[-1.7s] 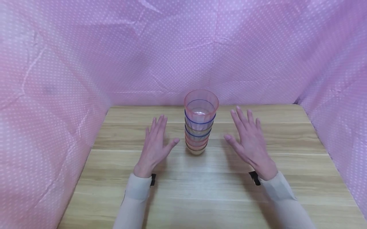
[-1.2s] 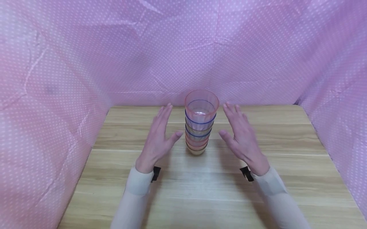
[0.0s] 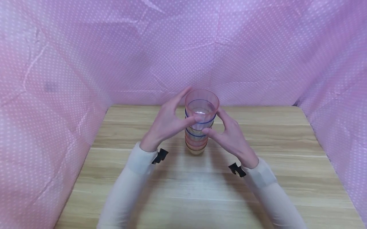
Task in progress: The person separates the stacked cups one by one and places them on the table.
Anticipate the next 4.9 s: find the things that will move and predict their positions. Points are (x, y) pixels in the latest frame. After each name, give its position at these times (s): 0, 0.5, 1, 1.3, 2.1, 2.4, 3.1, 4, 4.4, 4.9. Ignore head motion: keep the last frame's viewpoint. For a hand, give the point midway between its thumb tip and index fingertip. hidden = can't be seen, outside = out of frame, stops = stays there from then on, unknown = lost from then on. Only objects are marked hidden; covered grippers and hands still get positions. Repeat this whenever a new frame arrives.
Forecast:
translucent pink cup: (201, 108) (201, 108) (201, 108) (201, 108) (202, 109) (202, 108) (202, 106) (197, 100) (193, 97) (172, 90)
left hand: (195, 101) (198, 103) (198, 104) (197, 104) (201, 106) (202, 104) (200, 103) (194, 94) (190, 93) (167, 86)

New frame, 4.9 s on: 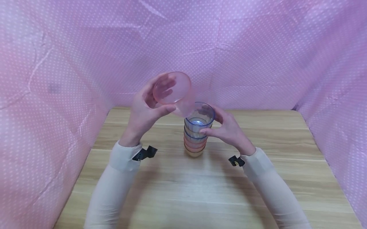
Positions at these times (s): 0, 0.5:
translucent pink cup: (174, 93) (161, 101)
left hand: (170, 88) (155, 98)

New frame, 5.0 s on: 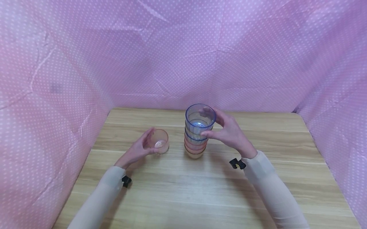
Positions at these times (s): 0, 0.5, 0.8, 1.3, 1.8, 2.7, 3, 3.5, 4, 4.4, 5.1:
left hand: (153, 138) (153, 127) (162, 123) (177, 114) (191, 114) (198, 117) stops

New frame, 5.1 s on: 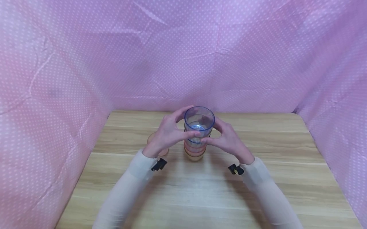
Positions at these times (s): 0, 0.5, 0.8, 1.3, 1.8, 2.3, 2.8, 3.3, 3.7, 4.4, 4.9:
translucent blue cup: (199, 122) (199, 122) (198, 122) (199, 122) (199, 121) (197, 119) (191, 115) (185, 113) (172, 113) (152, 118) (142, 124)
left hand: (196, 121) (197, 120) (196, 120) (197, 120) (196, 120) (194, 117) (188, 111) (180, 110) (167, 109) (146, 117) (135, 123)

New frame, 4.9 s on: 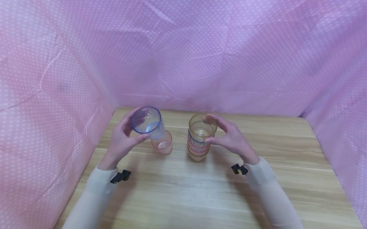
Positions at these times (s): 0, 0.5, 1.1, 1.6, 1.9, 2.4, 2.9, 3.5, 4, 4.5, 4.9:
translucent blue cup: (148, 123) (139, 126) (133, 129) (132, 132) (134, 135) (137, 138) (139, 138) stops
left hand: (141, 122) (133, 126) (128, 130) (127, 132) (128, 134) (131, 136) (133, 137) (135, 137) (135, 139) (128, 132) (133, 130)

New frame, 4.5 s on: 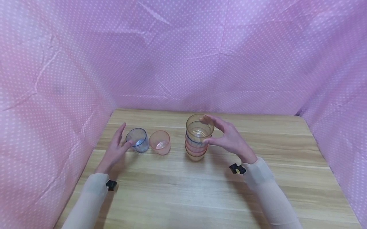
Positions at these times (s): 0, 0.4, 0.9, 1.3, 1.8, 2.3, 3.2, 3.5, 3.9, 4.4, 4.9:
left hand: (126, 133) (130, 131) (155, 123) (178, 120) (195, 123) (197, 126) (194, 121) (197, 123) (199, 126) stops

